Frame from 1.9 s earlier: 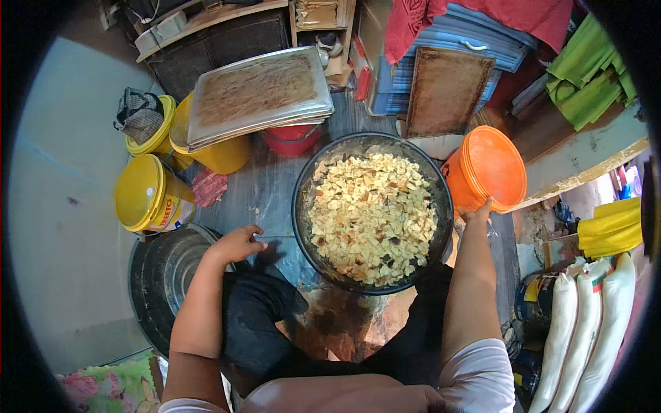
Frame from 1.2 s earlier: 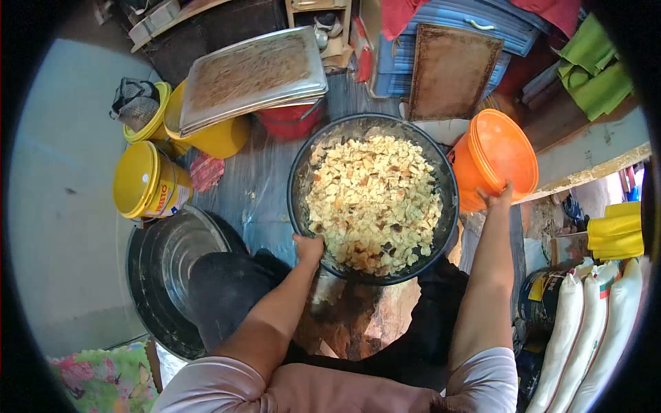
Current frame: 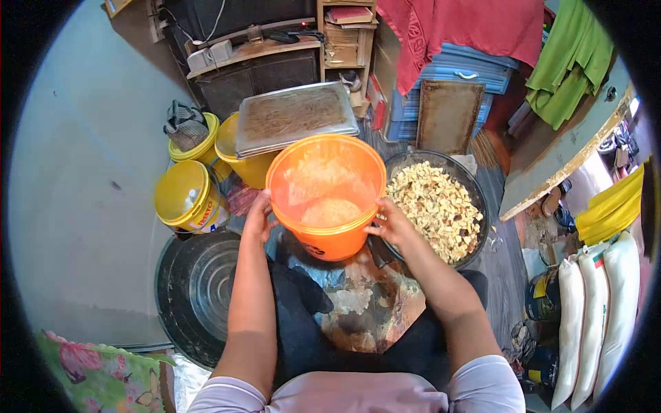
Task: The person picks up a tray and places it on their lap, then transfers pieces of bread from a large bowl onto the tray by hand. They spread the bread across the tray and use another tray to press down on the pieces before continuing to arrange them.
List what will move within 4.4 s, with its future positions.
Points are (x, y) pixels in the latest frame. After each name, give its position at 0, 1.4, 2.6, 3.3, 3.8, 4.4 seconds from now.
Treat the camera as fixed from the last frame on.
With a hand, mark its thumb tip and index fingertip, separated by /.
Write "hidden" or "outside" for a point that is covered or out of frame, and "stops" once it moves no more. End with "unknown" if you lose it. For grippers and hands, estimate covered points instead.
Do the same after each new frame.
orange plastic bucket: (325, 196) (333, 224) (326, 219) (385, 257) (334, 290) (334, 290)
shiny metal baking tray: (296, 117) (299, 123) (298, 124) (336, 216) (357, 221) (356, 234)
left hand: (268, 187)/(274, 188) (240, 145)/(240, 151) (242, 153)/(242, 153) (364, 297)/(363, 286) (296, 226)/(280, 224) (304, 249)/(300, 250)
right hand: (381, 192)/(372, 195) (376, 231)/(389, 217) (370, 223)/(379, 216) (387, 225)/(390, 226) (397, 236)/(405, 229) (411, 229)/(412, 217)

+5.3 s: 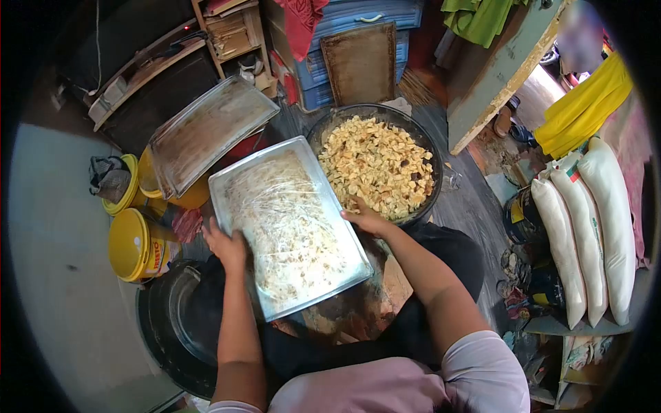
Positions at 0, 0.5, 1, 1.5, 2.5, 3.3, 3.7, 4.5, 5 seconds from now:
double handful of bread pieces: hidden (382, 194) (372, 184) (373, 127) (273, 227) (271, 221) (269, 214) (274, 210) (272, 215)
handful of bread pieces: hidden hidden hidden hidden hidden hidden hidden (373, 190) (394, 158)
left hand: (231, 224)/(214, 217) (379, 177)/(359, 163) (381, 176)/(360, 165) (383, 123)/(363, 116) (278, 245)/(259, 214) (261, 220)/(248, 203) (312, 272)/(297, 238) (314, 262)/(309, 232) (278, 244)/(266, 220)
right hand: (340, 211)/(351, 195) (394, 210)/(405, 176) (376, 196)/(386, 164) (369, 145)/(380, 112) (278, 248)/(274, 212) (283, 260)/(278, 231) (323, 219)/(337, 187) (361, 201)/(366, 184) (381, 163)/(393, 152)

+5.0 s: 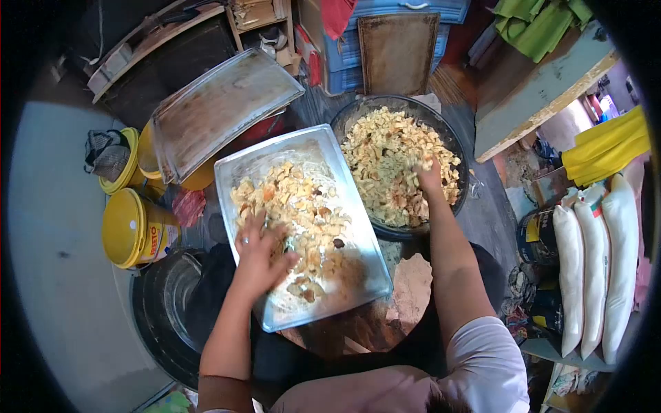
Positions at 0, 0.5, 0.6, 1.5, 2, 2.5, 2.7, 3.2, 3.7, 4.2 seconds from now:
double handful of bread pieces: (289, 220) (277, 244) (277, 244) (287, 251) (289, 255) (291, 254) (292, 255) (289, 234) (280, 215) (285, 236)
handful of bread pieces: (424, 162) (286, 241) (271, 260) hidden hidden hidden hidden hidden hidden hidden
left hand: (294, 255)/(281, 225) (244, 269)/(251, 260) (247, 268)/(249, 256) (285, 286)/(272, 266) (290, 291)/(277, 275) (296, 289)/(284, 271) (322, 301)/(310, 277) (303, 238)/(284, 206) (273, 195)/(260, 168) (280, 221)/(267, 193)
right hand: (410, 166)/(424, 155) (293, 257)/(278, 225) (279, 277)/(266, 246) (312, 288)/(310, 260) (294, 278)/(297, 249) (326, 291)/(324, 271) (327, 279)/(333, 254) (304, 238)/(298, 197) (292, 175)/(299, 152) (303, 204)/(312, 178)

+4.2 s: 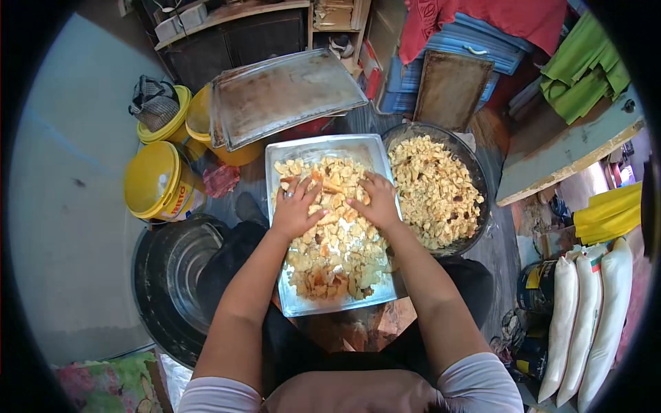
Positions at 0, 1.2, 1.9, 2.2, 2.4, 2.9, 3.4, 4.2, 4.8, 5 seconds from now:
left hand: (325, 210)/(319, 182) (315, 178)/(306, 160) (326, 177)/(326, 157) (329, 164)/(326, 145) (314, 163)/(310, 144) (297, 160)/(291, 149) (335, 233)/(337, 205) (338, 206)/(329, 183) (299, 191)/(293, 177) (285, 218)/(285, 200)
right hand: (349, 200)/(361, 180) (360, 191)/(368, 158) (372, 158)/(367, 142) (371, 157)/(366, 147) (353, 151)/(353, 140) (338, 202)/(337, 185) (366, 225)/(372, 192) (354, 192)/(354, 174) (329, 181)/(322, 171) (327, 174)/(322, 170)

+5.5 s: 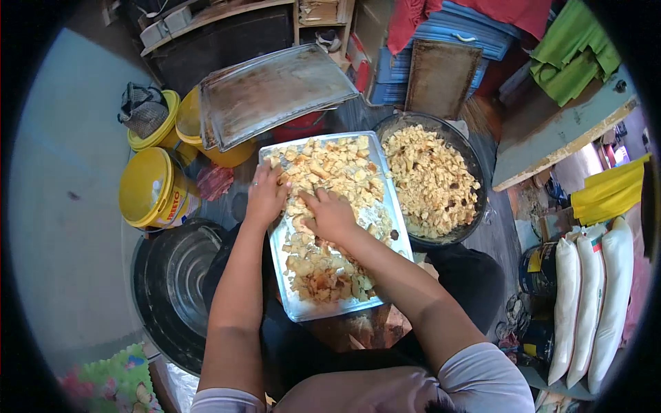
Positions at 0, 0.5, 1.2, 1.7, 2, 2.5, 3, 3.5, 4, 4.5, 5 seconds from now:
left hand: (287, 182)/(276, 163) (329, 216)/(326, 196) (355, 204)/(353, 181) (345, 165)/(342, 162) (297, 153)/(293, 151) (294, 171)/(289, 157) (320, 212)/(312, 185) (323, 263)/(314, 232) (309, 235)/(300, 208) (324, 239)/(314, 208) (307, 231)/(292, 207)
right hand: (304, 219)/(303, 190) (373, 191)/(378, 174) (375, 174)/(374, 163) (381, 177)/(379, 168) (374, 173)/(373, 165) (353, 187)/(350, 178) (331, 218)/(326, 204) (369, 262)/(387, 224) (368, 212)/(374, 191) (339, 225)/(340, 202) (342, 260)/(341, 232)

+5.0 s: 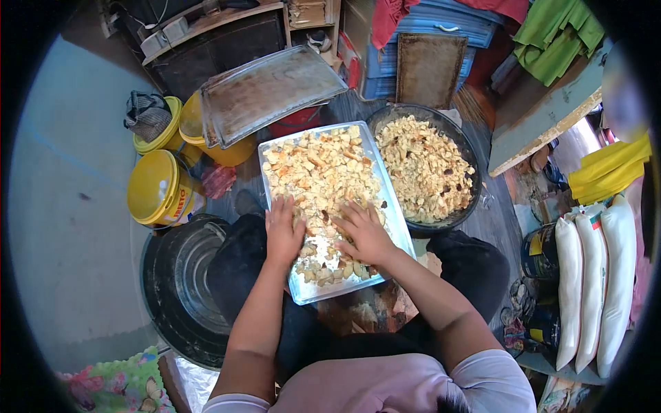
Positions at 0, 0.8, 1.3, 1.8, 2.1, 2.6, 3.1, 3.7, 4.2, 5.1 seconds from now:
handful of bread pieces: hidden hidden hidden (419, 178) (426, 179) (429, 152) (314, 249) (348, 248) (356, 251) (360, 256)
left hand: (304, 216)/(289, 194) (322, 244)/(303, 218) (362, 259)/(357, 229) (371, 260)/(371, 228) (368, 252)/(366, 223) (288, 226)/(284, 216) (290, 233)/(290, 220) (340, 259)/(332, 237) (332, 271)/(331, 261) (355, 275)/(353, 264)
right hand: (338, 242)/(335, 215) (331, 263)/(334, 228) (396, 199)/(412, 179) (400, 188)/(415, 166) (420, 185)/(423, 172) (415, 160)/(424, 145) (314, 256)/(306, 232) (360, 255)/(358, 234) (382, 240)/(387, 218) (372, 246)/(372, 237)

